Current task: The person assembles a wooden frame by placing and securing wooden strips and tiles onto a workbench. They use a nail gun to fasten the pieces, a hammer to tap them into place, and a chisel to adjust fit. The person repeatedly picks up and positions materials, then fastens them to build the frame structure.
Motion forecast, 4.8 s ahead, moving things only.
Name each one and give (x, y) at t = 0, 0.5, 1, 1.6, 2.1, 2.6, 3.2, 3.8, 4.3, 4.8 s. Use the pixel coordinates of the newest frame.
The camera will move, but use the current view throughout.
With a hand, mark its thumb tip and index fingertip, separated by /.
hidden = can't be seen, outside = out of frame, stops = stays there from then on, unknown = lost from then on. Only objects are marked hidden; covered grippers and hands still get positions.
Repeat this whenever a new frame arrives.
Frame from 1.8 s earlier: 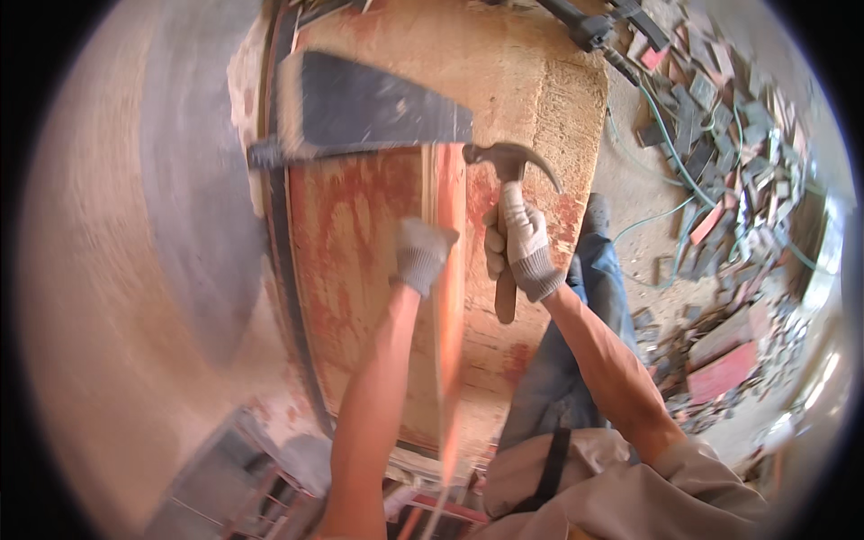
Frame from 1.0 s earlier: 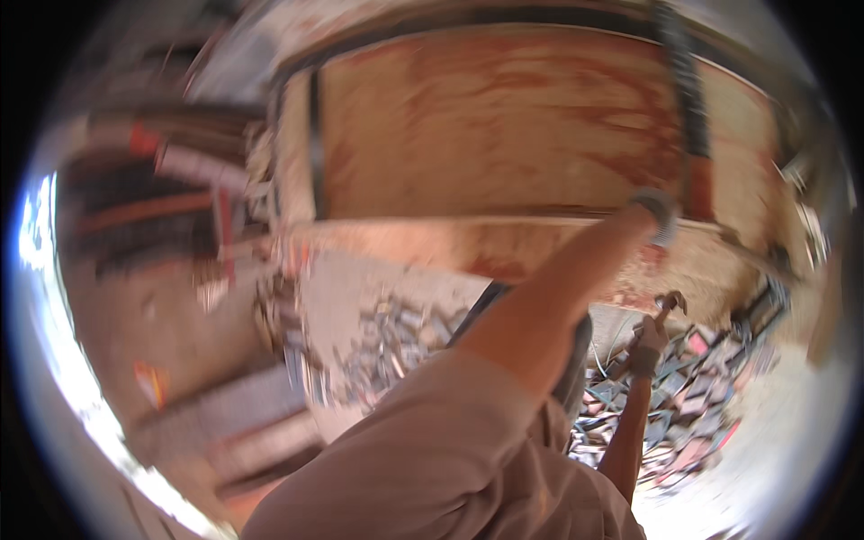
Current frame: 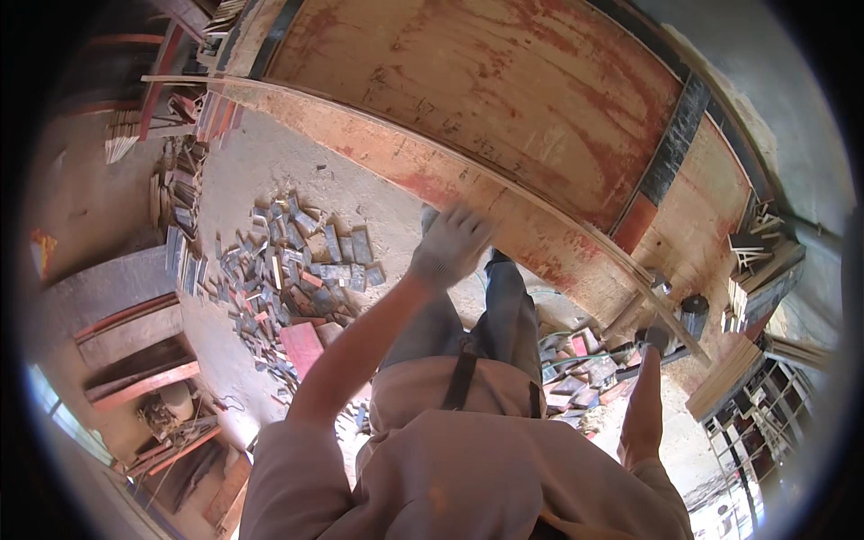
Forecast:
long wooden frame with black end boards: (479, 162) (479, 162) (479, 162) (479, 162) (479, 162) (479, 162) (479, 162) (479, 162) (383, 119) (438, 131)
black pneumatic nail gun: (686, 324) (673, 337) (574, 375) hidden hidden hidden hidden (230, 246) (191, 180) (196, 172)
small dark plywood block: hidden hidden (287, 228) (304, 219) (299, 182) (327, 187) (207, 165) (275, 57) (280, 80) (335, 89)
left hand: (486, 238)/(488, 229) (369, 352)/(364, 356) (367, 313)/(366, 309) (324, 219)/(314, 231) (308, 230)/(306, 226) (333, 198)/(329, 188) (228, 173)/(236, 168) (264, 60)/(280, 60) (268, 80)/(275, 83) (321, 89)/(330, 92)
right hand: (652, 300)/(661, 304) (659, 316)/(665, 320) (577, 325)/(589, 326) (398, 302)/(408, 305) (351, 290)/(360, 295) (350, 260)/(355, 265) (335, 264)/(340, 271) (245, 263)/(247, 264) (218, 196)/(209, 202) (227, 179)/(216, 191)

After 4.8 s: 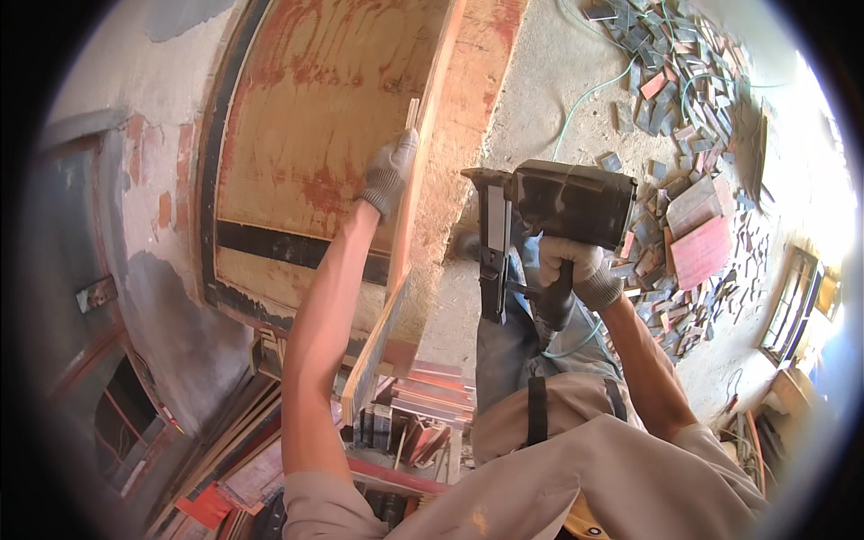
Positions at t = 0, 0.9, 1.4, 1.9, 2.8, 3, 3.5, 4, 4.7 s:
long wooden frame with black end boards: (443, 61) (441, 56) (438, 59) (433, 73) (431, 66) (434, 48) (438, 40) (448, 48) (482, 11)
black pneumatic nail gun: (547, 223) (511, 158) (513, 168) (504, 184) (500, 165) (532, 164) (678, 125) (665, 18) outside
small dark plywood block: (410, 124) (401, 132) (401, 132) (399, 133) (393, 138) (391, 143) (398, 152) (394, 167) (394, 167)
left hand: (410, 134)/(414, 149) (419, 151)/(392, 159) (417, 169)/(381, 166) (409, 189)/(378, 188) (394, 202)/(374, 206) (390, 206)/(377, 207) (401, 208)/(395, 211) (428, 165)/(386, 163) outside/(471, 0)
right hand: (545, 243)/(564, 263) (506, 168)/(523, 188) (508, 181)/(526, 195) (497, 199)/(513, 212) (497, 180)/(514, 194) (531, 186)/(529, 202) (674, 140)/(677, 155) (655, 25)/(664, 32) outside

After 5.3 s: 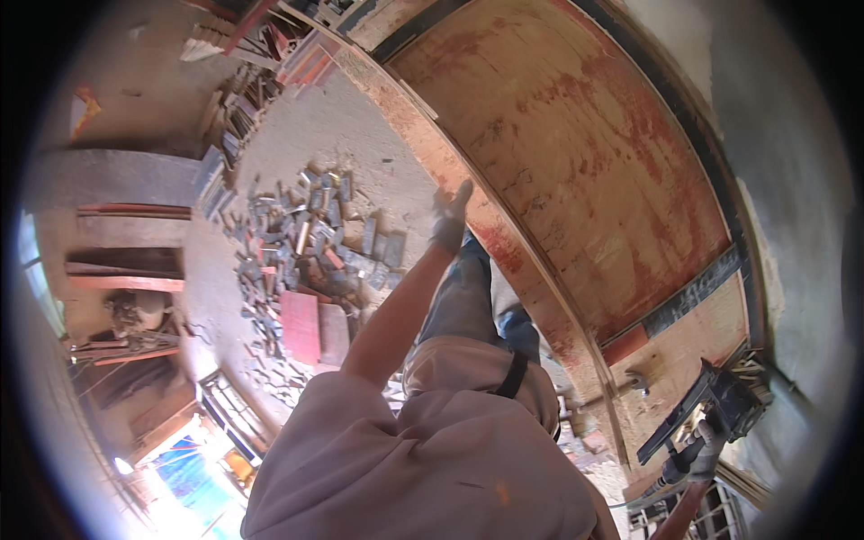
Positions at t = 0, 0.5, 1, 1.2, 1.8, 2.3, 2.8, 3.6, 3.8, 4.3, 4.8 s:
long wooden frame with black end boards: (493, 200) (484, 171) (492, 182) (494, 185) (485, 159) (477, 158) (536, 256) (526, 260) (526, 260) (526, 260) (492, 223)
black pneumatic nail gun: (713, 412) (604, 103) (536, 86) (535, 84) (550, 80) (712, 198) (699, 492) (635, 410) (635, 410) (619, 428) (619, 428)
small dark plywood block: (419, 100) (419, 100) (419, 100) (419, 100) (419, 100) (419, 100) (419, 100) (419, 100) (419, 100) (419, 100) (409, 132)
left hand: (466, 186)/(444, 188) (498, 181)/(484, 175) (500, 188)/(481, 181) (501, 190)/(482, 180) (501, 168)/(477, 165) (485, 128)/(451, 120) (465, 177)/(454, 152) (379, 338)/(378, 340) (368, 331)/(366, 335) (426, 208)/(424, 201) (461, 198)/(466, 197)
right hand: (702, 422)/(705, 416) (586, 101)/(606, 98) (526, 81)/(542, 73) (527, 80)/(543, 72) (540, 85)/(556, 82) (685, 204)/(693, 213) (686, 490)/(684, 492) (625, 421)/(626, 425) (615, 422)/(615, 425) (555, 393)/(550, 391) (686, 320)/(694, 342)

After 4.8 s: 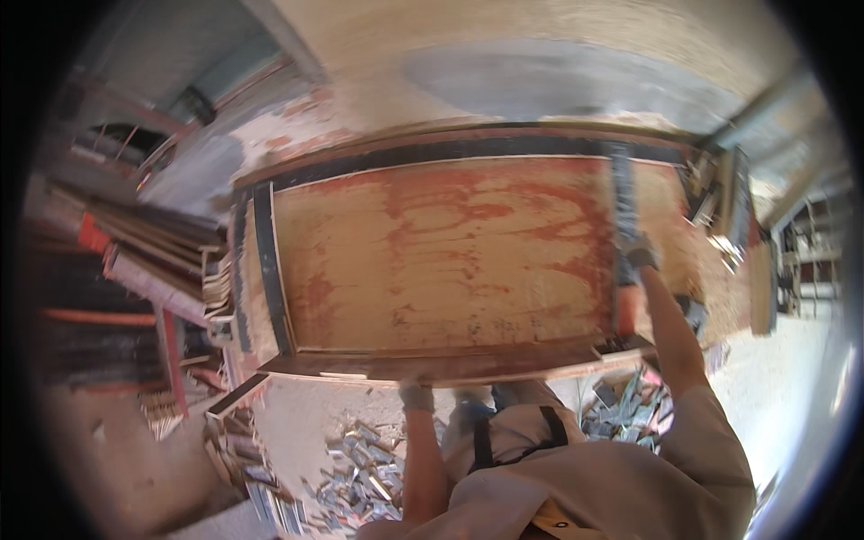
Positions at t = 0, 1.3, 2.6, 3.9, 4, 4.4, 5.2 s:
long wooden frame with black end boards: (445, 364) (446, 127) (413, 63) stops
small dark plywood block: (344, 375) (293, 179) (303, 125) stops
red L-shaped wooden piece: hidden hidden hidden (245, 369) (252, 366) (251, 387) (222, 377)
red L-shaped wooden piece: hidden hidden hidden (260, 361) (260, 361) (254, 366) (235, 458)
left hand: (417, 368)/(419, 364) (339, 145)/(365, 134) (391, 461)/(392, 459) (253, 392)/(250, 390) (260, 387)/(257, 384) (256, 414)/(257, 414) (206, 424)/(203, 417)
right hand: (614, 232)/(638, 227) (692, 295)/(692, 278) (375, 345)/(368, 336) (265, 383)/(270, 386) (268, 381)/(275, 383) (263, 388)/(271, 389) (250, 474)/(262, 479)

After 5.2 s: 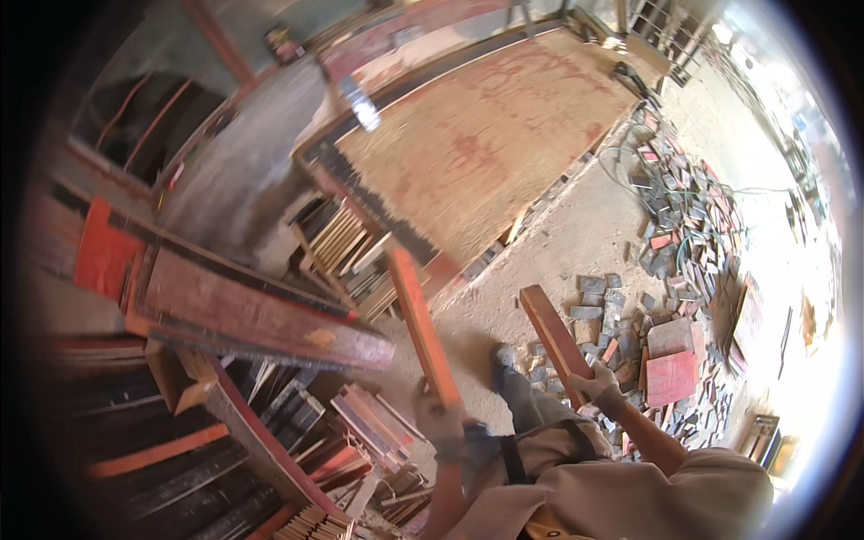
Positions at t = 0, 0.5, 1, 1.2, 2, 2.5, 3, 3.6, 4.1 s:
long wooden frame with black end boards: (432, 20) (432, 20) (432, 20) (432, 20) outside outside outside stops
red L-shaped wooden piece: (421, 327) (432, 165) stops
red L-shaped wooden piece: (556, 344) (653, 220) (680, 129) (700, 112) (662, 59) (637, 62) stops
left hand: (458, 397)/(445, 394) (569, 193)/(559, 190) (676, 150)/(676, 146) (683, 135)/(688, 130) outside (643, 47)/(634, 42) (650, 60)/(637, 52) stops
right hand: (572, 379)/(580, 380) (674, 276)/(668, 296) (687, 167)/(695, 163) (687, 128)/(696, 120) (658, 74)/(654, 59) (641, 68)/(630, 57) stops

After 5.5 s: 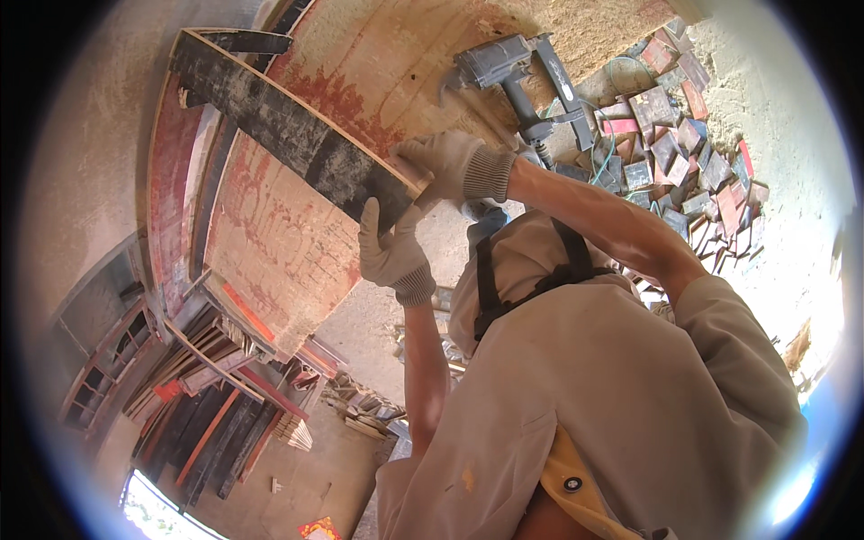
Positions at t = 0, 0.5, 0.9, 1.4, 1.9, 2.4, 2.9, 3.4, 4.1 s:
long wooden frame with black end boards: (169, 182) (164, 181) (157, 214) (165, 288) (179, 301) (176, 293) (182, 309) (176, 309) (282, 194)
black pneumatic nail gun: (516, 81) (516, 81) (518, 72) (597, 185) (468, 252) (480, 248) (494, 228) (490, 229) (299, 136)
red L-shaped wooden piece: (412, 173) (420, 168) (416, 172) (399, 190) (383, 208) (384, 205) (378, 210) (380, 208) (426, 203)
left hand: (413, 212)/(374, 201) (418, 212)/(380, 203) (423, 204)/(385, 198) (434, 188)/(400, 180) (432, 187)/(394, 180) (434, 187)/(400, 179) (423, 195)/(382, 182) (424, 196)/(386, 180) (410, 215)/(398, 213)
right hand: (421, 205)/(398, 152) (480, 112)/(502, 66) (499, 82)/(530, 64) (602, 225)/(618, 244) (496, 297)/(513, 306) (501, 296)/(512, 302) (524, 288)/(539, 303) (522, 287)/(531, 301) (389, 102)/(418, 93)

